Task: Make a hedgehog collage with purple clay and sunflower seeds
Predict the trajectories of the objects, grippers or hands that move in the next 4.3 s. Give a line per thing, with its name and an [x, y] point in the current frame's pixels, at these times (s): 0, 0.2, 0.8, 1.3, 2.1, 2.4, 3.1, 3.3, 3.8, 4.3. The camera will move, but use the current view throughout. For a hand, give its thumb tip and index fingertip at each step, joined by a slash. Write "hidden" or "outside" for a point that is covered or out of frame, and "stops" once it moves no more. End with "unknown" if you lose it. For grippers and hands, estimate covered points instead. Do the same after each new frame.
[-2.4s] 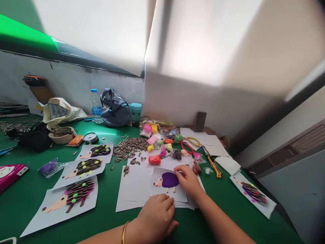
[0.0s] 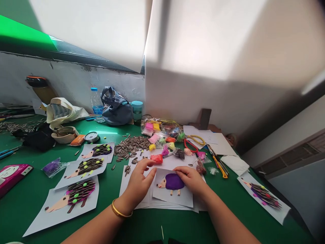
left hand: [155, 169]/[156, 163] [159, 183]/[163, 174] [158, 193]/[165, 175] stops
right hand: [176, 171]/[172, 172] [176, 169]/[170, 163] [170, 191]/[163, 185] [170, 189]/[163, 182] [170, 186]/[164, 179] stops

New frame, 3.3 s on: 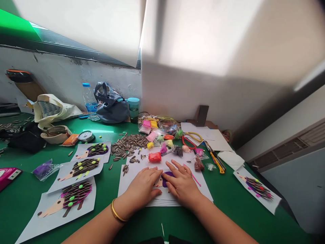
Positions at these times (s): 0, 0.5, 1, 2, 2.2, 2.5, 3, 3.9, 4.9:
right hand: [169, 183]/[162, 175] [168, 183]/[162, 175] [169, 183]/[162, 175] [180, 172]/[173, 169] [177, 177]/[169, 173] [177, 177]/[169, 171] [181, 178]/[173, 174] [186, 183]/[178, 181] [173, 193]/[166, 184]

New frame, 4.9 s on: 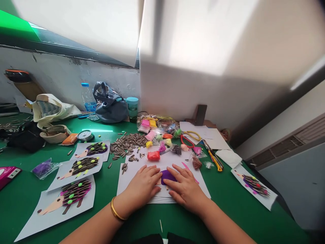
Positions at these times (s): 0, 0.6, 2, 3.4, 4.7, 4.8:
handful of sunflower seeds: hidden hidden [132, 137] hidden [155, 165] [155, 164]
left hand: [158, 187]/[164, 175] [159, 186]/[164, 173] [133, 138]/[132, 140] [153, 158]/[152, 163] [153, 169]/[155, 169] [153, 171]/[156, 171]
right hand: [171, 190]/[164, 182] [173, 187]/[167, 175] [174, 179]/[170, 166] [185, 160]/[181, 160] [174, 168]/[166, 165] [175, 167]/[167, 164]

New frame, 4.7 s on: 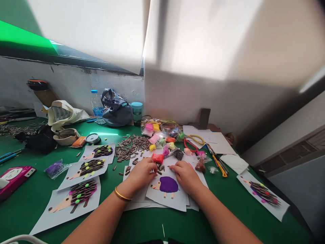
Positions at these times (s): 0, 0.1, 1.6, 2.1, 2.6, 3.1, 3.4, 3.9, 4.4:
striped sunflower seed: hidden hidden hidden [165, 171] [165, 172] [165, 174] [172, 167] stops
left hand: [156, 173]/[158, 173] [156, 174]/[159, 175] [164, 175]/[165, 177] [164, 174]/[164, 176] [162, 173]/[165, 175] [159, 176]/[164, 176] [159, 171]/[162, 172] [156, 169]/[155, 174] [157, 172]/[157, 173]
right hand: [178, 171]/[169, 168] [178, 170]/[170, 167] [167, 175]/[167, 173] [167, 174]/[167, 173] [167, 176]/[165, 175] [167, 177]/[165, 176] [175, 169]/[171, 170] [178, 167]/[178, 168] [173, 167]/[172, 168]

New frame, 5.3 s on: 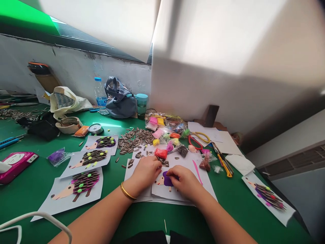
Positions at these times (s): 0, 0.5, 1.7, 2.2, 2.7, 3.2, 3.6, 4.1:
left hand: [160, 169]/[161, 169] [159, 169]/[161, 169] [160, 169]/[160, 169] [160, 169]/[160, 169] [160, 169]/[161, 169] [162, 164]/[161, 167] [166, 165]/[167, 167] [165, 172]/[166, 171]
right hand: [173, 177]/[166, 176] [170, 174]/[165, 175] [168, 175]/[167, 177] [169, 174]/[167, 176] [171, 173]/[165, 169] [175, 166]/[170, 164] [172, 167]/[169, 167] [174, 170]/[169, 170]

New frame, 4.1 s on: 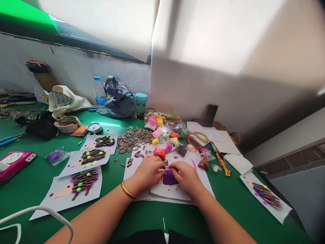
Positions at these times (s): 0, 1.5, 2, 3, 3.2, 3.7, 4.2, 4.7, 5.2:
striped sunflower seed: [176, 157] [176, 157] [176, 157] [176, 157] [176, 157] [176, 157] [176, 158] [174, 163] [167, 170]
left hand: [164, 171]/[165, 170] [163, 173]/[165, 173] [161, 171]/[165, 172] [162, 173]/[165, 173] [162, 172]/[165, 174] [159, 169]/[165, 170] [156, 169]/[159, 172] [156, 167]/[161, 168] [159, 170]/[161, 171]
right hand: [173, 169]/[168, 169] [171, 173]/[167, 170] [171, 172]/[167, 173] [170, 172]/[166, 173] [170, 172]/[167, 174] [181, 163]/[176, 161] [178, 158]/[175, 159] [177, 164]/[172, 164] [172, 170]/[167, 169]

